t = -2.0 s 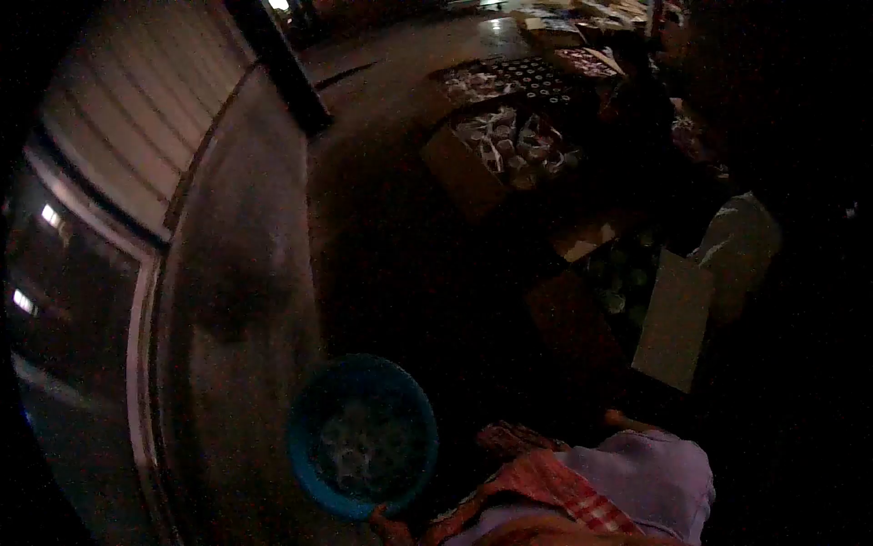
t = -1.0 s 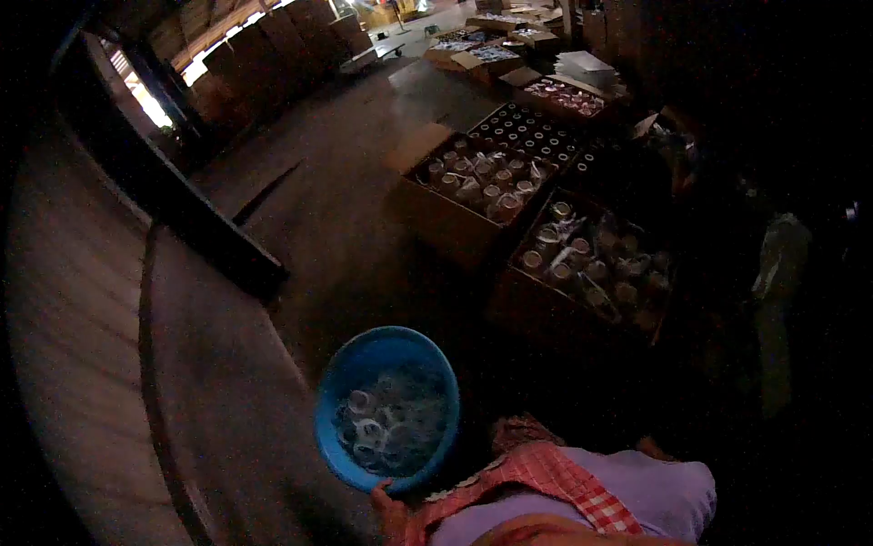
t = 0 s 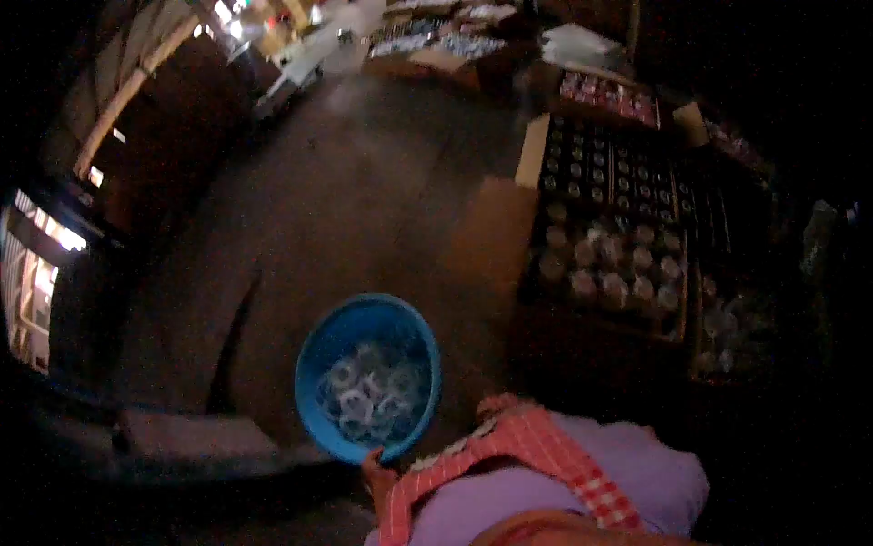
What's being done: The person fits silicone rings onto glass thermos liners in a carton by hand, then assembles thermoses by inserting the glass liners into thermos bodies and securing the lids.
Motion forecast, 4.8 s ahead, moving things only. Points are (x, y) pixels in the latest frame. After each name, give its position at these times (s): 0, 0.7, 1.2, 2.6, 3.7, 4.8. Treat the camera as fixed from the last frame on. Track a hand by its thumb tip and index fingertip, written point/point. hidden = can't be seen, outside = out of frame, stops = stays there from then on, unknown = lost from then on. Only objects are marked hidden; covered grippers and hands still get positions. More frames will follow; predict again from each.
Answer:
blue plastic basin of rings: (368, 378) (320, 180) (388, 82) (470, 21) (433, 23) (428, 16)
left hand: (374, 451)/(378, 447) (299, 205)/(307, 212) (362, 90)/(367, 93) (470, 22)/(470, 25) (447, 22)/(446, 25) (438, 15)/(436, 16)
right hand: (617, 420)/(619, 415) (484, 280)/(488, 280) (466, 76)/(470, 79) (545, 22)/(547, 24) (473, 5)/(471, 7) (457, 11)/(457, 13)

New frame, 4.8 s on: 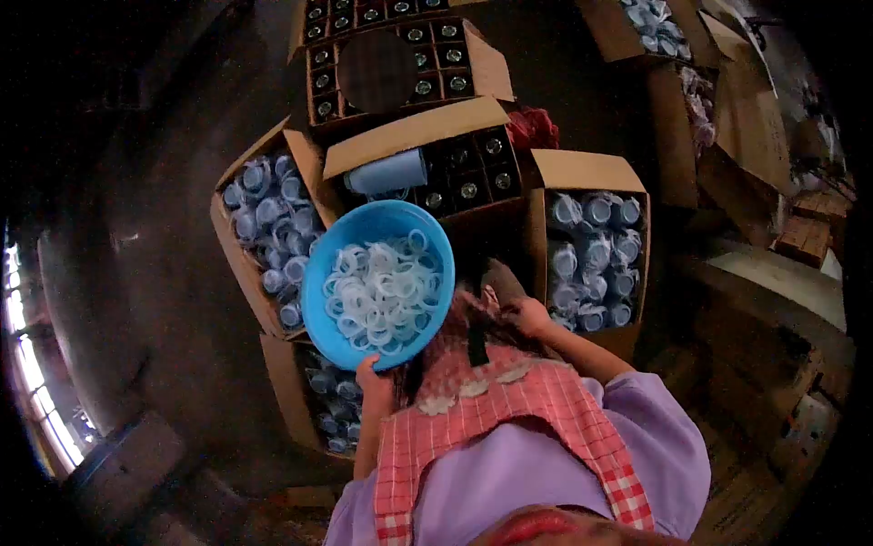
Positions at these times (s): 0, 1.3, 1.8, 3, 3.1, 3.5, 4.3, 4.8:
blue plastic basin of rings: (378, 284) (396, 98) (386, 100) stops
light blue thermos body: (387, 173) (387, 173) (387, 173) (320, 231) (307, 247) (292, 250) (278, 236) (278, 236)
light blue cup with handle: (383, 222) (383, 222) (383, 222) (316, 293) (303, 298) (318, 288) stops
round blue thermos base: hidden (393, 202) (393, 202) (350, 263) (348, 265) hidden hidden hidden
left hand: (377, 363)/(371, 356) (381, 127)/(377, 125) (373, 236)/(366, 221) (309, 286)/(303, 284) (300, 296)/(292, 298) (344, 294)/(331, 292) (403, 309)/(394, 303) (438, 352)/(433, 351)
right hand: (503, 318)/(505, 307) (464, 121)/(458, 109) (463, 174)/(462, 169) (348, 229)/(349, 225) (329, 242)/(330, 239) (319, 241)/(318, 230) (384, 199)/(382, 195) (397, 186)/(392, 182)

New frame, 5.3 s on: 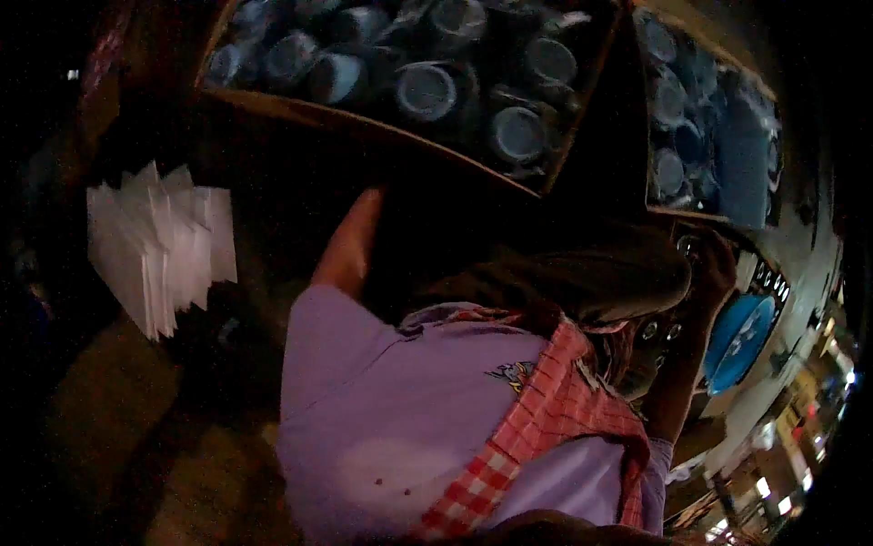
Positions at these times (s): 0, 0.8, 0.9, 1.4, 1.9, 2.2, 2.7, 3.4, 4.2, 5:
round blue thermos base: (228, 330) (228, 330) (228, 330) (228, 330) (228, 330) (228, 330) (228, 330) (228, 330) (228, 330) (337, 376)
carton of wrapped blue thermoses: (409, 75) (429, 40) (431, 45) outside outside stops
carton of wrapped blue thermoses: (566, 466) (566, 466) (566, 466) (566, 466) (566, 466) (566, 466) (552, 404) (554, 411) (573, 412) (574, 411)
left hand: (391, 149)/(391, 149) (455, 100)/(442, 106) (468, 108)/(451, 118) (470, 79)/(471, 81) (689, 209)/(685, 203) (693, 261)/(691, 255) (711, 367)/(707, 368) (678, 393)/(672, 395) (527, 436)/(529, 448) (523, 444)/(527, 456)
right hand: (713, 250)/(707, 232) (518, 154)/(506, 136) (517, 160)/(505, 138) (674, 196)/(685, 179) (693, 377)/(701, 380) (555, 445)/(555, 453) (503, 397)/(469, 418) (476, 434)/(461, 426) (334, 357)/(327, 355) (345, 356)/(341, 355)

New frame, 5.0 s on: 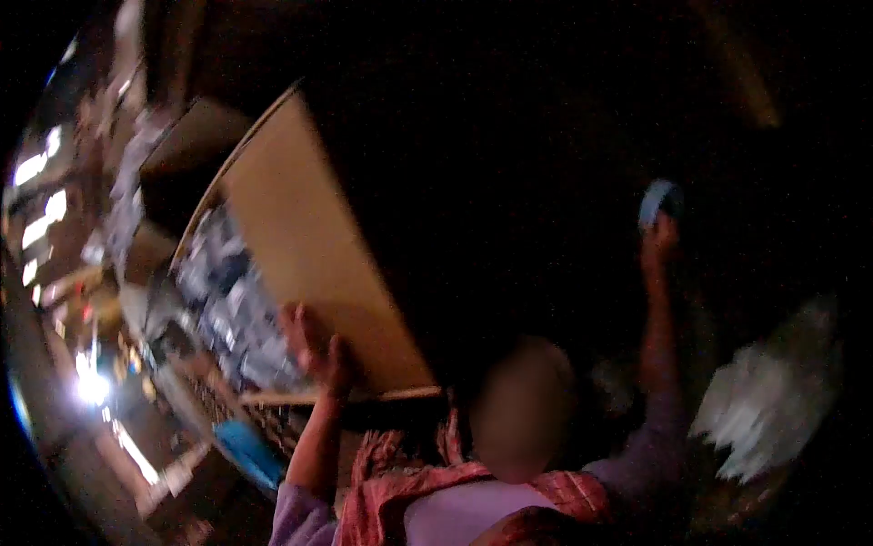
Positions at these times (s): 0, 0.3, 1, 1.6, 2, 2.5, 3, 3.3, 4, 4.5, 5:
blue plastic basin of rings: (250, 453) (250, 453) (250, 453) (250, 453) (250, 453) (236, 470) (247, 456) (246, 454) (256, 455) stops
round blue thermos base: (662, 206) (432, 420) outside outside outside (389, 542) stops
carton of wrapped blue thermoses: (280, 280) (259, 304) (221, 368) stops
bunch of white silicone rings: hidden hidden hidden hidden hidden hidden hidden (259, 462) (257, 495) (279, 481) (285, 460)
white silicone ring: hidden hidden hidden hidden hidden hidden hidden hidden hidden (264, 472) (268, 446)
left hand: (336, 331)/(301, 307) (288, 464)/(256, 406) (436, 458)/(432, 418) (290, 544)/(278, 534) outside/(335, 541) outside (252, 469)/(243, 466) (256, 463)/(250, 461) (250, 493)/(251, 491) (272, 479)/(271, 472) (279, 458)/(278, 454)
right hand: (646, 219)/(650, 212) (498, 331)/(495, 303) (616, 455)/(643, 436) outside/(261, 540) (280, 523)/(282, 520) (244, 477)/(240, 479) (250, 460)/(249, 461) (249, 458)/(248, 459) (244, 488)/(246, 486) (260, 466)/(262, 462) (268, 444)/(271, 441)

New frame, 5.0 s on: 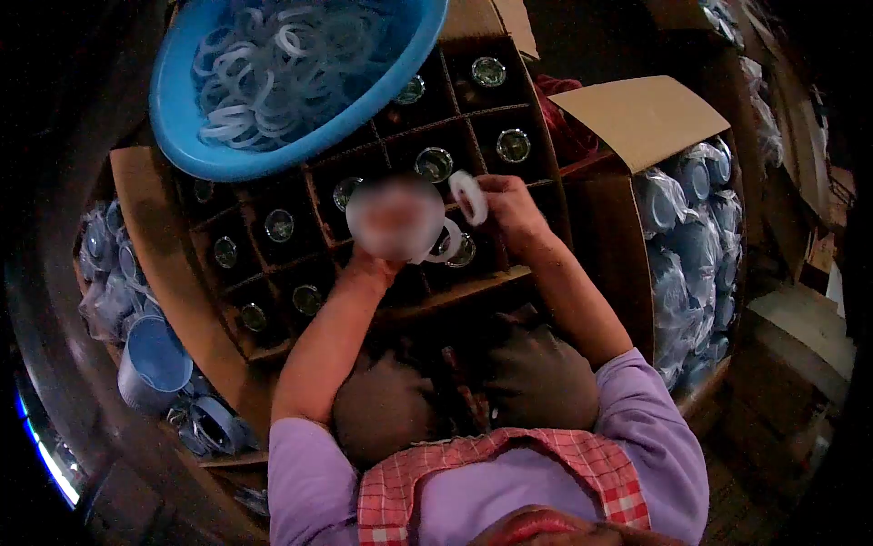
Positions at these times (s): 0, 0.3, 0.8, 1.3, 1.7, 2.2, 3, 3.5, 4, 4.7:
blue plastic basin of rings: (293, 71) (293, 71) (293, 71) (293, 71) (293, 71) (293, 71) (293, 71) (261, 84) (247, 62) (247, 62)
bunch of white silicone rings: (401, 222) (386, 222) (385, 225) (383, 226) (388, 225) (372, 214) (329, 219) (284, 154) (333, 182) (301, 198)
white silicone ring: (468, 198) (557, 135) (511, 141) stops
white silicone ring: hidden hidden hidden hidden hidden (413, 217) (437, 162) hidden hidden (431, 166)
white silicone ring: hidden hidden hidden hidden hidden hidden hidden hidden (367, 184) (402, 85)
left hand: (394, 202)/(398, 193) (386, 209)/(385, 196) (391, 210)/(389, 194) (391, 209)/(388, 195) (395, 207)/(391, 193) (370, 191)/(374, 179) (306, 204)/(320, 192) (256, 133)/(267, 124) (330, 156)/(325, 151) (286, 176)/(293, 171)
right hand: (469, 193)/(461, 189) (555, 136)/(548, 128) (527, 154)/(515, 148) (513, 157)/(510, 151) (501, 143)/(507, 138) (441, 200)/(439, 198) (448, 147)/(454, 137) (425, 181)/(405, 165) (380, 158)/(380, 155) (411, 85)/(408, 82)

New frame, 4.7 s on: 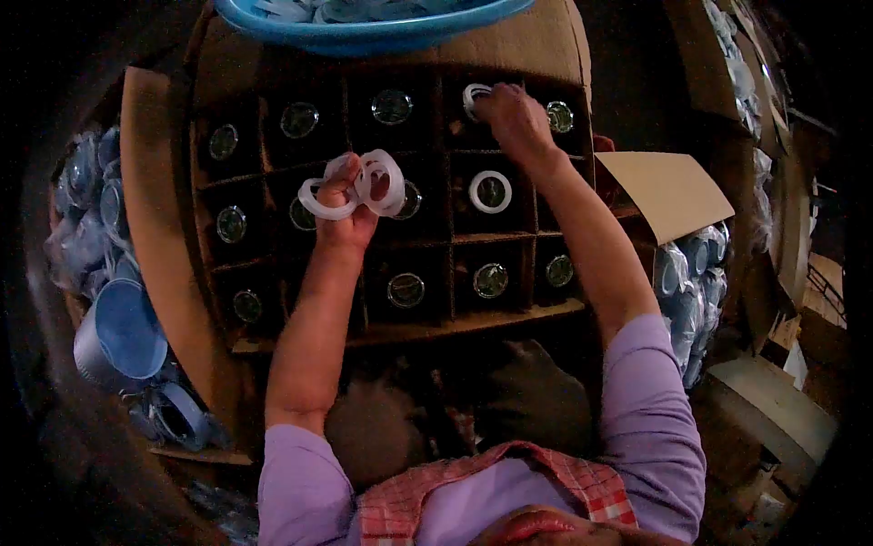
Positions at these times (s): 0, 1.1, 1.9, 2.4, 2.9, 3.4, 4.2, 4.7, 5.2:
bunch of white silicone rings: (355, 188) (359, 186) (383, 185) (381, 183) (405, 186) (393, 191) (392, 189) (414, 198) (372, 202)
white silicone ring: hidden hidden hidden (410, 170) (469, 154) (559, 116) (559, 115) (563, 124) (563, 124)
white silicone ring: hidden hidden hidden hidden (435, 189) (423, 194) (422, 194) (448, 208) (488, 283)
left hand: (346, 159)/(353, 156) (353, 159)/(361, 159) (373, 153)/(389, 155) (370, 154)/(385, 152) (409, 161)/(412, 157) (394, 162)/(398, 164) (391, 158)/(401, 161) (423, 169)/(433, 170) (388, 180)/(398, 174)
right hand: (490, 106)/(487, 101) (485, 122)/(479, 112) (471, 102)/(475, 100) (472, 115)/(469, 91) (495, 143)/(492, 139) (571, 104)/(580, 104) (558, 131)/(564, 94) (478, 196)/(473, 195) (504, 276)/(511, 269)

